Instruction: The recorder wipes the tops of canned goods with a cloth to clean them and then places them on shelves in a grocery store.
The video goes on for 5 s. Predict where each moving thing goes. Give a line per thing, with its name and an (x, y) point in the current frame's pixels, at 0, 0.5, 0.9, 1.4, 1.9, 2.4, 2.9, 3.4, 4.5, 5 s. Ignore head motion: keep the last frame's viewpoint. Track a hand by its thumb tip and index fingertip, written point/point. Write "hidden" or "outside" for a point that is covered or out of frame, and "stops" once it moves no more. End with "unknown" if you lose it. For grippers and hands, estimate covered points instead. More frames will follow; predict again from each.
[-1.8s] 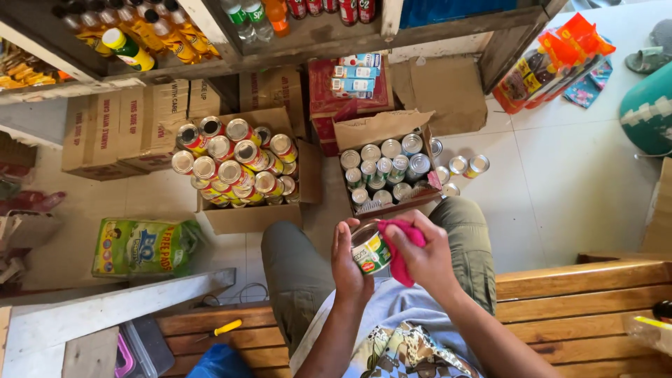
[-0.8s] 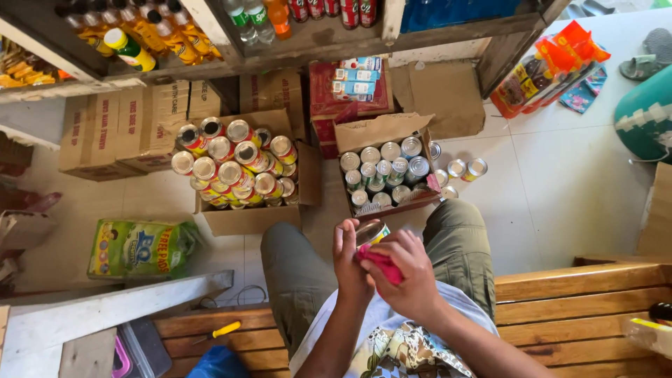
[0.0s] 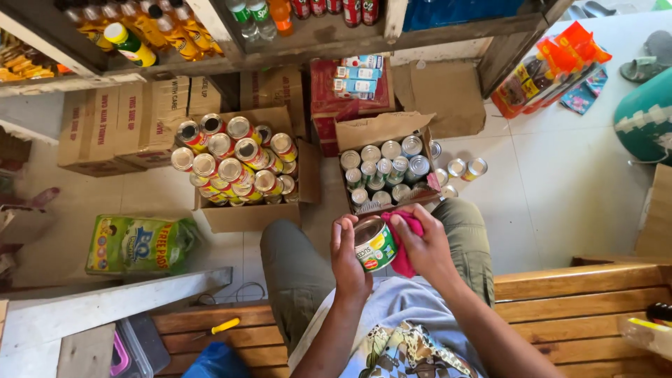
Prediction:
pink cloth: (405, 242) (403, 244) (390, 261) (410, 240) (401, 258) (427, 241) (428, 235) (434, 233) (438, 229) (409, 262)
short green-labeled pineapple can: (374, 244) (370, 242) (369, 236) (369, 235) (381, 223) (379, 233) (386, 235) (391, 242) (392, 249) (390, 241)
left hand: (343, 222)/(354, 221) (337, 221)/(354, 218) (336, 216)/(360, 213) (327, 221)/(362, 209) (344, 237)/(361, 199) (394, 264)/(363, 211) (355, 230)/(359, 198) (404, 272)/(360, 195) (417, 273)/(380, 216) (408, 264)/(380, 212)
right hand: (393, 219)/(393, 218) (391, 221)/(394, 219) (374, 248)/(378, 238) (412, 211)/(405, 210) (409, 223)/(396, 212) (424, 219)/(416, 210) (422, 223)/(429, 209) (433, 214)/(430, 201) (449, 198)/(436, 193) (396, 259)/(402, 242)

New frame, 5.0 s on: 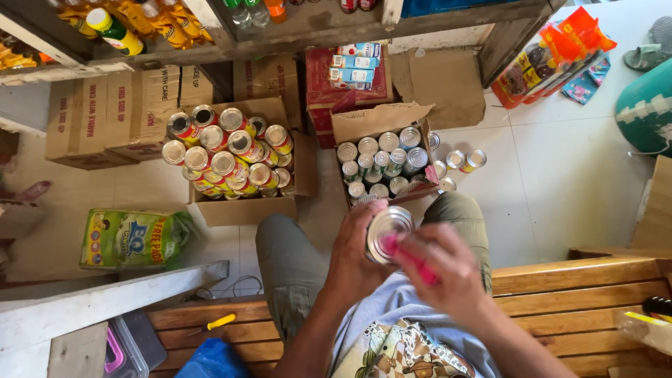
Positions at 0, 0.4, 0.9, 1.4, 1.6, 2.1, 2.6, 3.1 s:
pink cloth: (410, 257) (410, 250) (424, 237) (415, 243) (400, 254) (464, 231) (410, 258) (396, 246)
short green-labeled pineapple can: (390, 235) (392, 240) (390, 243) (388, 243) (389, 238) (356, 229) (352, 222) (368, 230)
left hand: (408, 258)/(379, 206) (405, 257)/(389, 209) (403, 254)/(385, 212) (399, 257)/(387, 212) (400, 258)/(385, 208) (349, 248)/(351, 203) (320, 224)/(361, 208) (356, 230)/(377, 217)
right hand: (396, 254)/(402, 237) (398, 247)/(400, 235) (412, 235)/(414, 226) (404, 244)/(404, 233) (385, 252)/(388, 240) (459, 208)/(458, 203) (405, 242)/(401, 225) (382, 244)/(384, 230)

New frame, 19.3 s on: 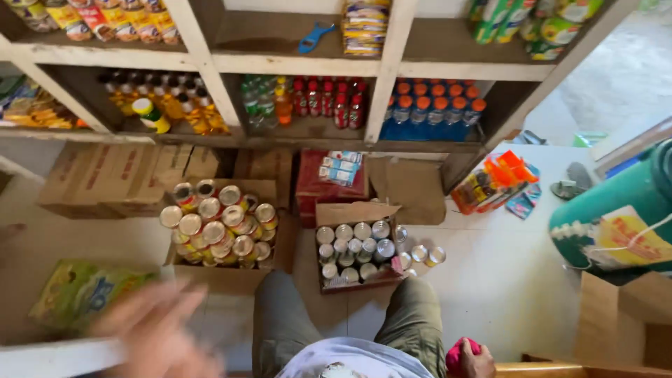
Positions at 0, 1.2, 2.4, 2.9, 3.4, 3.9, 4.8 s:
pink cloth: (461, 354) (462, 310) (454, 298) (453, 297) (455, 299) (454, 307) (459, 315)
small green can with silver lid: (330, 272) (339, 250) (334, 247) (334, 247) (341, 248) (370, 247) (370, 253)
right hand: (462, 331)/(472, 337) (455, 304)/(464, 310) (450, 294)/(459, 300) (448, 293)/(457, 298) (449, 296)/(459, 301) (448, 301)/(459, 306) (453, 309)/(465, 315)

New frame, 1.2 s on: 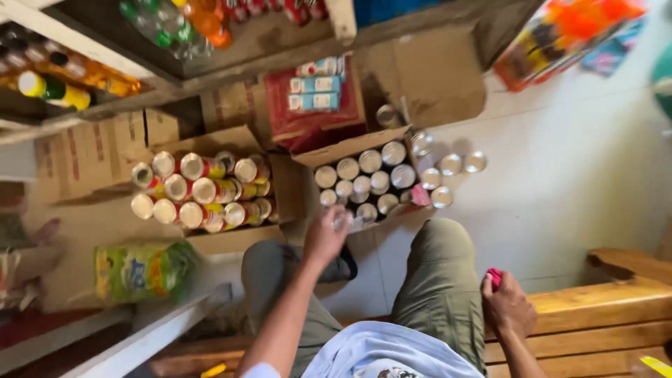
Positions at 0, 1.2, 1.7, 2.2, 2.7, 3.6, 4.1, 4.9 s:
pink cloth: (494, 278) (483, 263) (482, 264) (485, 264) (483, 272) (490, 280) (486, 279) (482, 276)
small green can with silver lid: (339, 220) (334, 214) (334, 214) (344, 211) (378, 202) (380, 208) stops
left hand: (346, 216)/(339, 210) (335, 226)/(314, 220) (342, 222)/(313, 211) (351, 220)/(337, 204) (396, 212)/(379, 193) (362, 265)/(346, 237) (351, 245)/(343, 231) (340, 201)/(338, 176)
right hand: (484, 273)/(495, 276) (478, 259)/(489, 263) (476, 260)/(487, 263) (477, 262)/(490, 264) (476, 267)/(490, 268) (482, 276)/(497, 278) (479, 276)/(494, 279) (475, 270)/(489, 273)

